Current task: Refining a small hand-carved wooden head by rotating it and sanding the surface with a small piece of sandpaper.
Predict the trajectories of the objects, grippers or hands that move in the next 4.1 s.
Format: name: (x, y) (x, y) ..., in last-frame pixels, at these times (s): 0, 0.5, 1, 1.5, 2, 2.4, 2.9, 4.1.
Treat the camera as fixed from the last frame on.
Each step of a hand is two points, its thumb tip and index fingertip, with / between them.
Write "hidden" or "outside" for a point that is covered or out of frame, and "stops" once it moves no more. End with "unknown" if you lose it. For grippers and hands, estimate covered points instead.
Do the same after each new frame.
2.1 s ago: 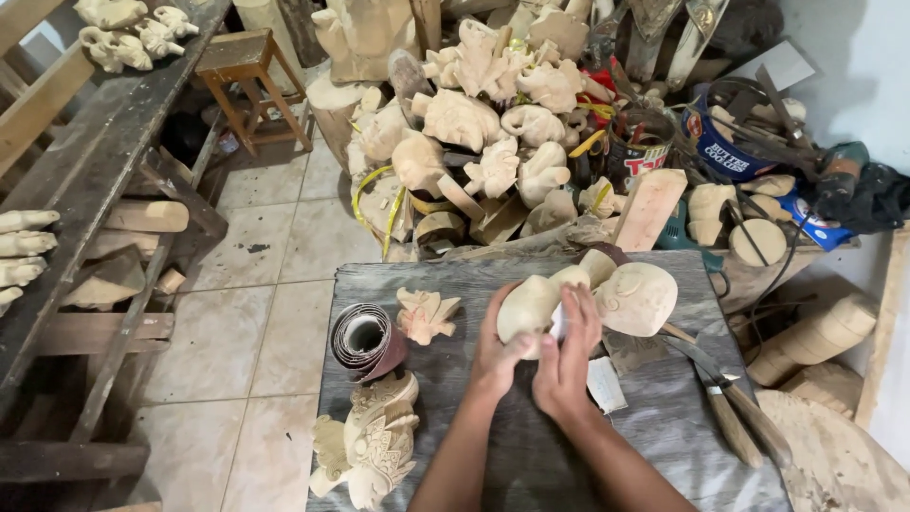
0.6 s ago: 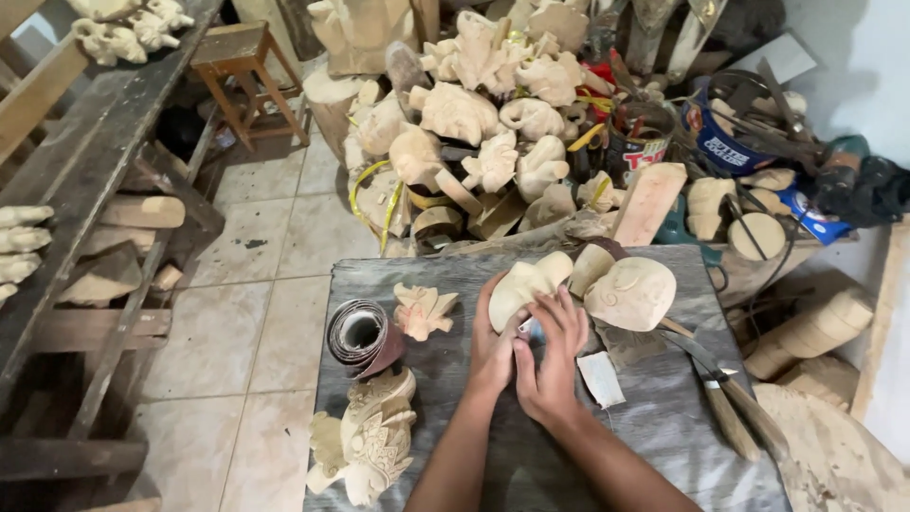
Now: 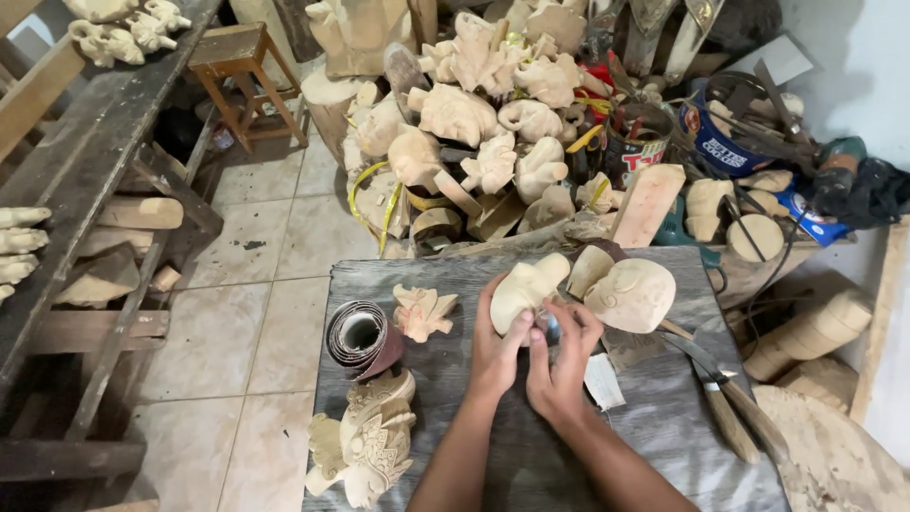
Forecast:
small carved wooden head: (523, 292) (515, 291) (512, 289) (510, 290) (524, 294) (541, 302) stops
small piece of sandpaper: (547, 324) (543, 331) (545, 328) (559, 309) (560, 308) hidden hidden hidden
left hand: (538, 315)/(513, 274) (514, 303)/(489, 272) (510, 301)/(485, 271) (510, 299)/(486, 271) (536, 311)/(509, 270) (553, 329)/(536, 278) (544, 325)/(531, 274) (543, 322)/(526, 276)
right hand: (536, 329)/(549, 302) (525, 335)/(550, 283) (528, 342)/(556, 296) (548, 319)/(561, 304) (534, 325)/(563, 298) (560, 320)/(565, 278) (565, 325)/(567, 279) (562, 326)/(560, 284)

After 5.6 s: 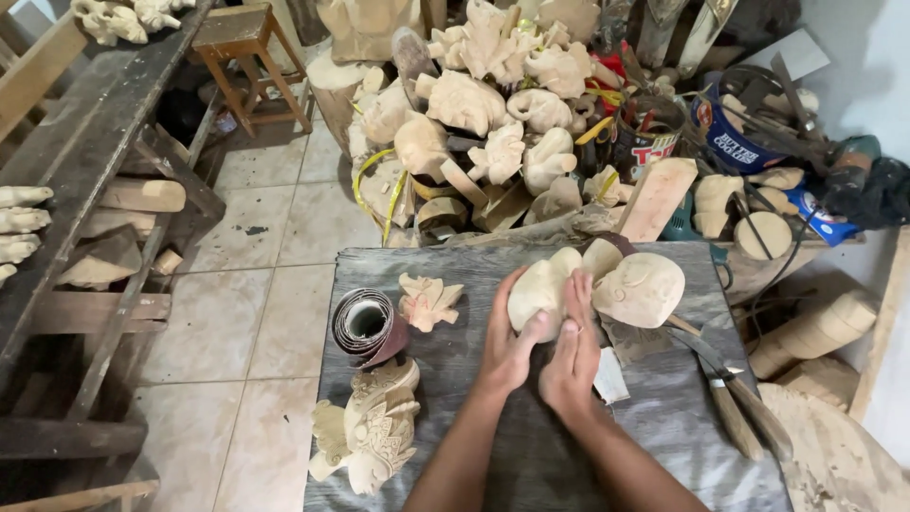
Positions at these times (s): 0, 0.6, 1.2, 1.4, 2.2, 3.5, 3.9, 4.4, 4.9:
right hand: (574, 319)/(570, 278) (590, 309)/(589, 270) (588, 304)/(585, 268) (596, 304)/(591, 266) (589, 310)/(586, 271) (571, 308)/(573, 273) (563, 326)/(552, 288) (573, 303)/(580, 269) (561, 331)/(552, 289)

